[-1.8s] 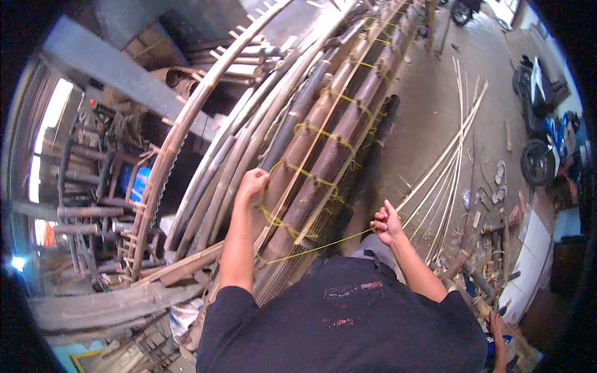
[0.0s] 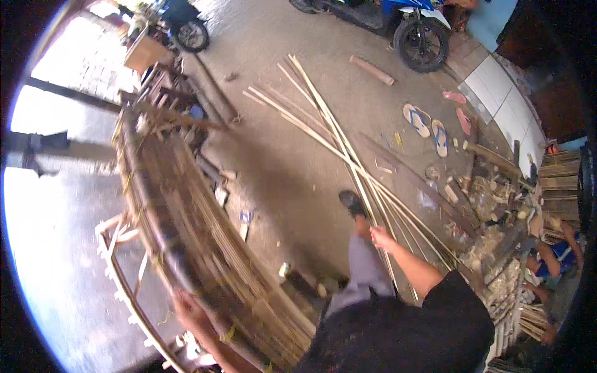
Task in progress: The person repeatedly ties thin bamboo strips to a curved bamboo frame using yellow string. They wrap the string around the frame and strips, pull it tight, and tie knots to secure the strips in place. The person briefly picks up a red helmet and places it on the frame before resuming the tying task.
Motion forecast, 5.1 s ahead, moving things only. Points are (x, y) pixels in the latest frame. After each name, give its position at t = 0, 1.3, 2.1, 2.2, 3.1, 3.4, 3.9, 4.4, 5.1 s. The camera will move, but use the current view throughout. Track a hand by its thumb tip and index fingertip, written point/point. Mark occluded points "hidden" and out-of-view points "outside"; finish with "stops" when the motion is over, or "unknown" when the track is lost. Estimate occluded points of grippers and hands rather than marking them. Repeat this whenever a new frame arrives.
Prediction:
long thin bamboo strip: (343, 149) (284, 42) (135, 235) (158, 246) (195, 281) (146, 230) (152, 214) (155, 224) (155, 214)
left hand: (190, 291)/(185, 287) (345, 221)/(343, 219) (253, 357)/(253, 352) outside (168, 305)/(170, 308) (126, 185)/(124, 187) (130, 161)/(132, 163) (132, 152)/(131, 158) (112, 164)/(117, 162)
right hand: (369, 223)/(371, 229) (344, 109)/(347, 110) (119, 277)/(122, 285) (155, 304)/(158, 308) (192, 198)/(198, 202) (169, 149)/(173, 154) (156, 135)/(160, 139) (107, 153)/(111, 156) (136, 141)/(144, 131)

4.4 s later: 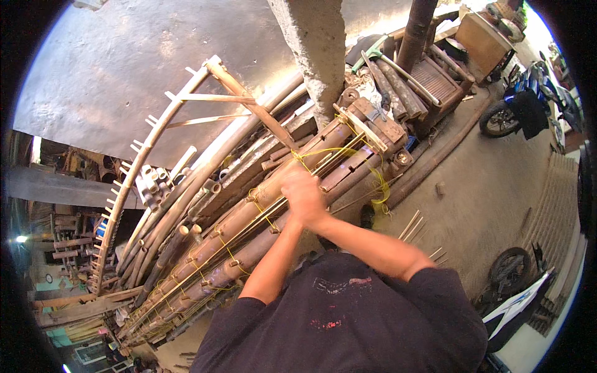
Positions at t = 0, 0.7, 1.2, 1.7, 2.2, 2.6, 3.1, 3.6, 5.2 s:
long thin bamboo strip: (233, 241) (173, 288) stops
yellow string: (326, 154) (323, 179) stops
yellow string: (354, 132) (354, 132) (378, 149) (330, 130) (374, 142) (330, 151) stops
yellow string: (264, 213) (264, 213) (264, 213) (264, 213) (264, 213) (275, 214) (240, 209) (270, 212) (265, 208)
left hand: (322, 179)/(314, 175) (301, 143)/(306, 147) (348, 144)/(343, 146) (359, 144)/(357, 146) (321, 96)/(322, 100) (254, 167)/(251, 167) (274, 206)/(275, 205) (245, 170)/(252, 172) (216, 196)/(220, 195)
right hand: (306, 177)/(304, 176) (327, 224)/(343, 230) (393, 164)/(389, 162) (327, 120)/(333, 128) (377, 193)/(385, 198) (298, 257)/(288, 256) (239, 188)/(251, 182) (281, 257)/(293, 258) (246, 283)/(255, 285)

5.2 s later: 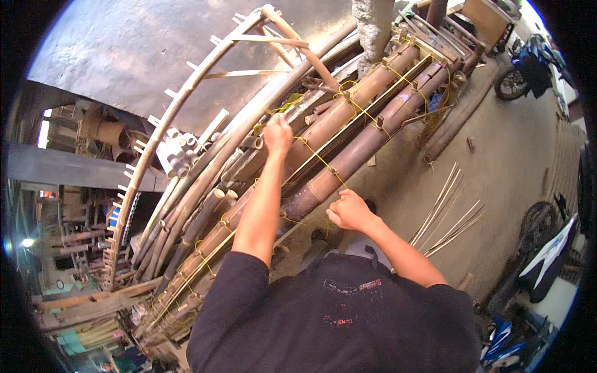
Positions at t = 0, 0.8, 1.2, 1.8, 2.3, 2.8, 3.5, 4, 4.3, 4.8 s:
yellow string: (287, 217) (268, 203) (263, 194) (269, 202) (269, 191) (262, 204) stops
yellow string: (227, 227) (227, 227) (227, 227) (227, 227) (227, 227) (233, 243) (184, 224) (230, 237) stops
left hand: (282, 116)/(284, 117) (221, 157)/(230, 156) (271, 193)/(265, 186) (260, 191)/(266, 192) (191, 171)/(195, 172) (241, 226)/(239, 222) (235, 224)/(237, 222) (214, 192)/(217, 191) (198, 229)/(201, 226) (213, 250)/(213, 245)
right hand: (328, 215)/(337, 218) (296, 243)/(297, 233) (216, 218)/(222, 212) (277, 238)/(291, 240) (265, 278)/(261, 267) (207, 253)/(204, 261) (196, 224)/(213, 229) (247, 272)/(254, 270) (232, 276)/(230, 276) (180, 246)/(190, 249)

